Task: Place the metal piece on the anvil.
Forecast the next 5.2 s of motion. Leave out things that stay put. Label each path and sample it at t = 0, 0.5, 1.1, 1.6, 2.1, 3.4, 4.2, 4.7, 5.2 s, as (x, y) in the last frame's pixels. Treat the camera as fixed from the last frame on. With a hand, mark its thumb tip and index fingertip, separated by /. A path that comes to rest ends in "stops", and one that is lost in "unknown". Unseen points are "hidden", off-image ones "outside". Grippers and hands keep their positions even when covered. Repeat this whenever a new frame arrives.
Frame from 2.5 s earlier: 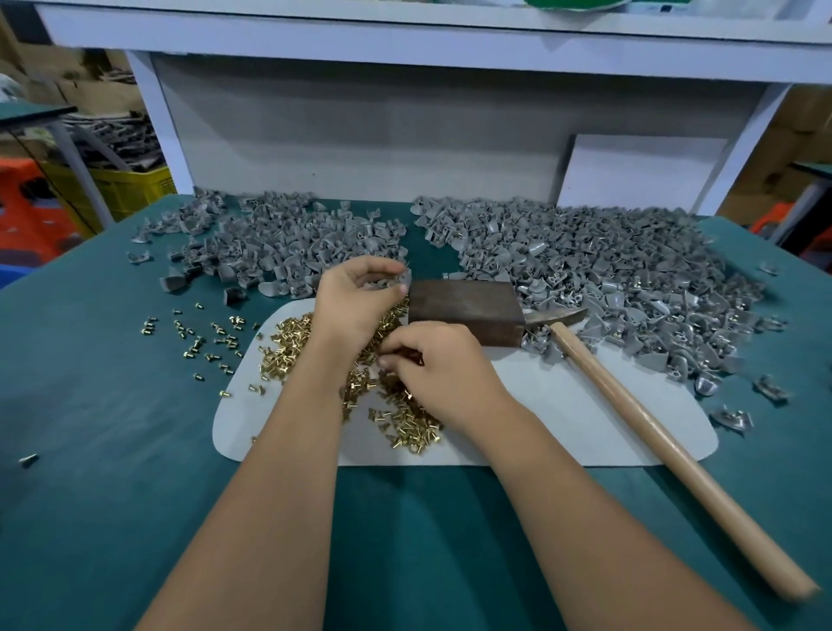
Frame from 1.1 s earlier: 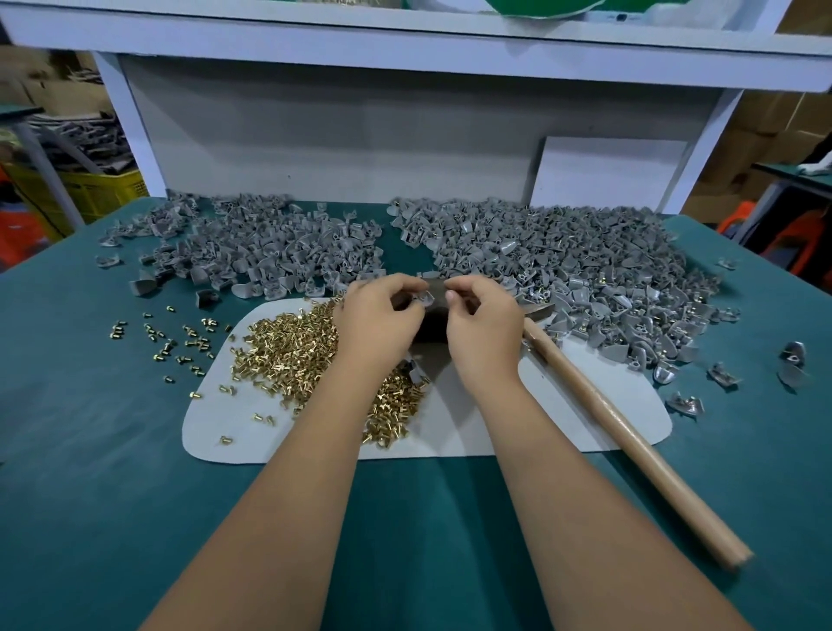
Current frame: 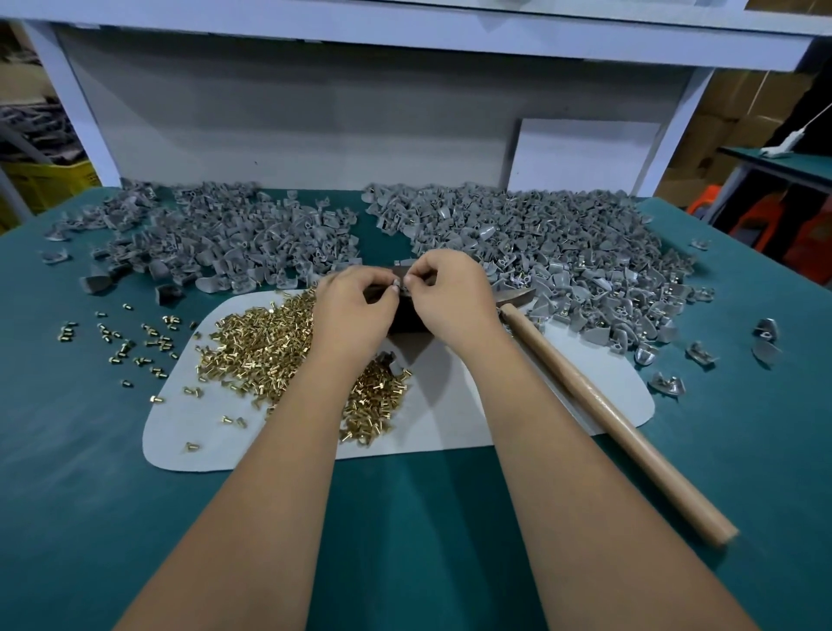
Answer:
right hand: (406, 275)/(401, 283) (406, 274)/(409, 269) (409, 275)/(408, 250) (414, 279)/(408, 239) (412, 284)/(403, 259) (409, 281)/(419, 217) (407, 276)/(399, 275) (412, 279)/(403, 278) (413, 279)/(405, 284)

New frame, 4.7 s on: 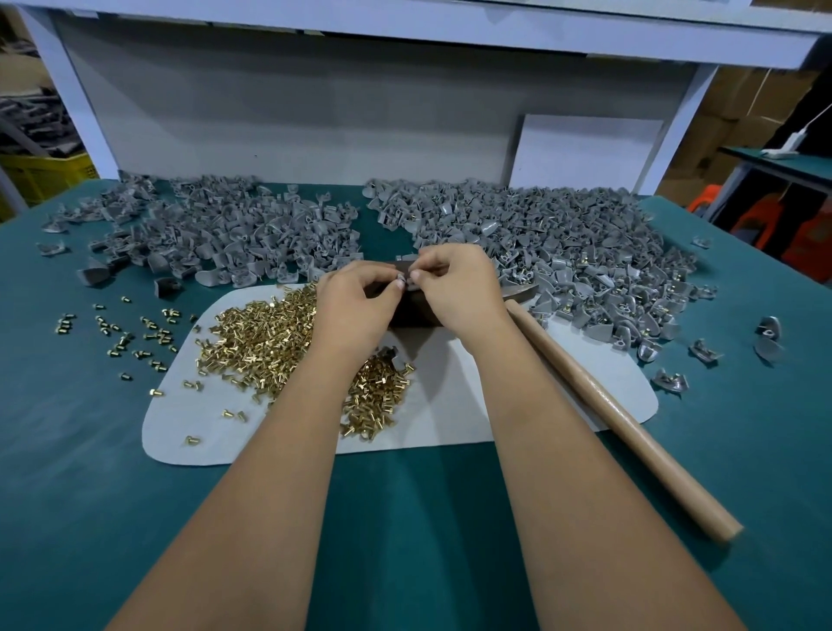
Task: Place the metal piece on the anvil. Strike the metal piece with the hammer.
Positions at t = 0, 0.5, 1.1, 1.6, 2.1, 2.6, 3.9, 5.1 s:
wooden-handled hammer: (594, 393) (594, 393) (594, 393) (594, 393) (594, 393) (594, 393) (556, 334) (542, 348)
right hand: (415, 273)/(405, 272) (415, 273)/(407, 278) (418, 275)/(409, 277) (439, 270)/(410, 263) (437, 271)/(407, 262) (417, 259)/(414, 264) (503, 310)/(494, 239) (489, 304)/(455, 227)

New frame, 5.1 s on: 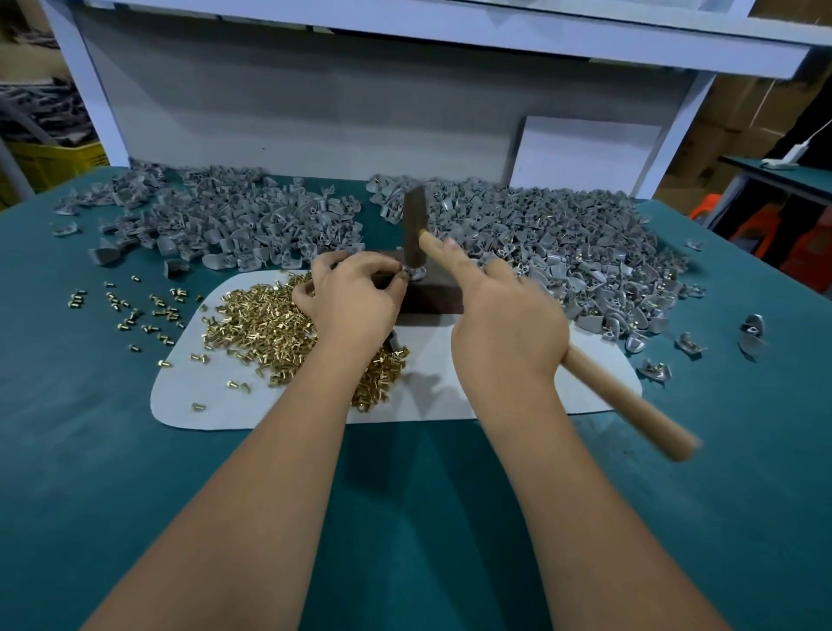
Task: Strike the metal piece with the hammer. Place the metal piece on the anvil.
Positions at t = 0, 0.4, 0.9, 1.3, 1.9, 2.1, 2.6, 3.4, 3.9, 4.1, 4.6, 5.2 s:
wooden-handled hammer: (530, 328) (524, 319) (527, 327) (545, 320) (579, 355) (582, 369) (572, 377) (572, 377) (567, 365) (570, 371) (579, 358) (548, 299)
right hand: (483, 290)/(453, 214) (483, 289)/(464, 208) (486, 294)/(464, 216) (503, 298)/(502, 215) (535, 319)/(536, 279) (531, 314)/(537, 308) (407, 256)/(405, 265) (419, 263)/(412, 272) (518, 263)/(522, 271) (520, 292)/(543, 309) (537, 313)/(552, 301) (502, 282)/(487, 212)

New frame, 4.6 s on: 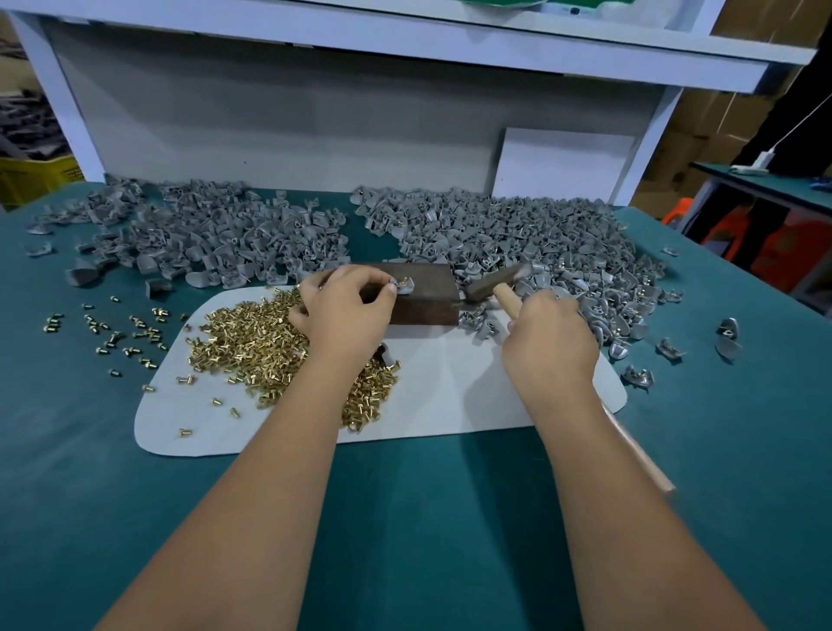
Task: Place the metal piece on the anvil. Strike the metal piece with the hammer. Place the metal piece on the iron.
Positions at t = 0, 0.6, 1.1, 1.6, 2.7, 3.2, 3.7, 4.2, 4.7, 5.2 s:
wooden-handled hammer: (566, 367) (534, 312) (526, 329) (524, 332) (579, 380) stops
small grey metal piece: (403, 285) (406, 285) (406, 285) (404, 286) (399, 285) (386, 268) (287, 235) (306, 240) (392, 282) (390, 279)
left hand: (392, 278)/(394, 284) (393, 279)/(394, 288) (394, 279)/(394, 285) (392, 279)/(393, 285) (393, 279)/(395, 279) (376, 266)/(382, 268) (283, 237)/(289, 226) (304, 239)/(313, 232) (380, 276)/(386, 270) (381, 275)/(386, 271)
right hand: (523, 323)/(538, 310) (488, 295)/(471, 228) (473, 306)/(457, 239) (475, 301)/(463, 234) (409, 277)/(399, 267) (415, 277)/(411, 273) (307, 369)/(314, 349) (332, 319)/(327, 324) (434, 278)/(430, 264) (387, 266)/(387, 268)

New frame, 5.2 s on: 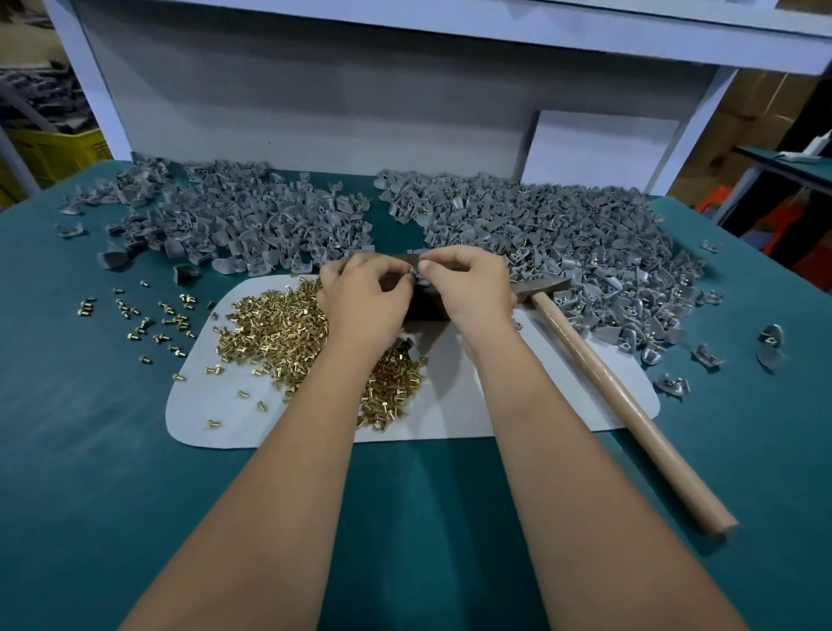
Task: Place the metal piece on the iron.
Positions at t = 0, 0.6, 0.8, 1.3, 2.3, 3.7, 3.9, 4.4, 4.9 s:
right hand: (415, 260)/(415, 263) (423, 264)/(421, 265) (423, 262)/(421, 267) (424, 267)/(420, 272) (423, 262)/(422, 271) (426, 266)/(426, 275) (429, 269)/(427, 275) (452, 254)/(436, 245) (425, 255)/(421, 262)

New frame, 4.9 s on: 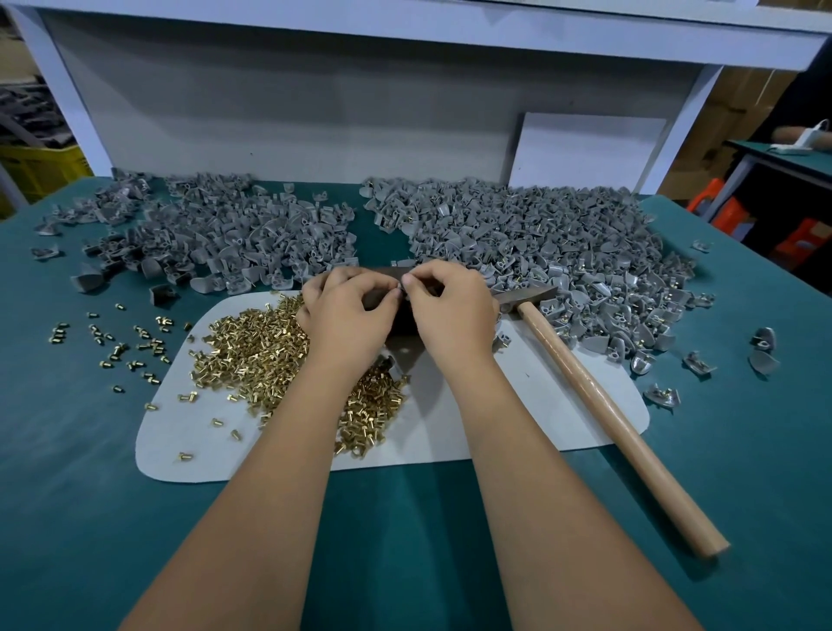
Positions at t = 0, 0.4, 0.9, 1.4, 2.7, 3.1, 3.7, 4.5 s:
wooden-handled hammer: (599, 401) (599, 401) (599, 401) (599, 401) (599, 401) (599, 401) (598, 397) (538, 334)
right hand: (405, 270)/(401, 276) (408, 276)/(402, 284) (413, 277)/(403, 285) (487, 278)/(471, 268) (413, 285)/(408, 293) (411, 285)/(407, 291) (550, 351)/(572, 341) (492, 312)/(476, 247)

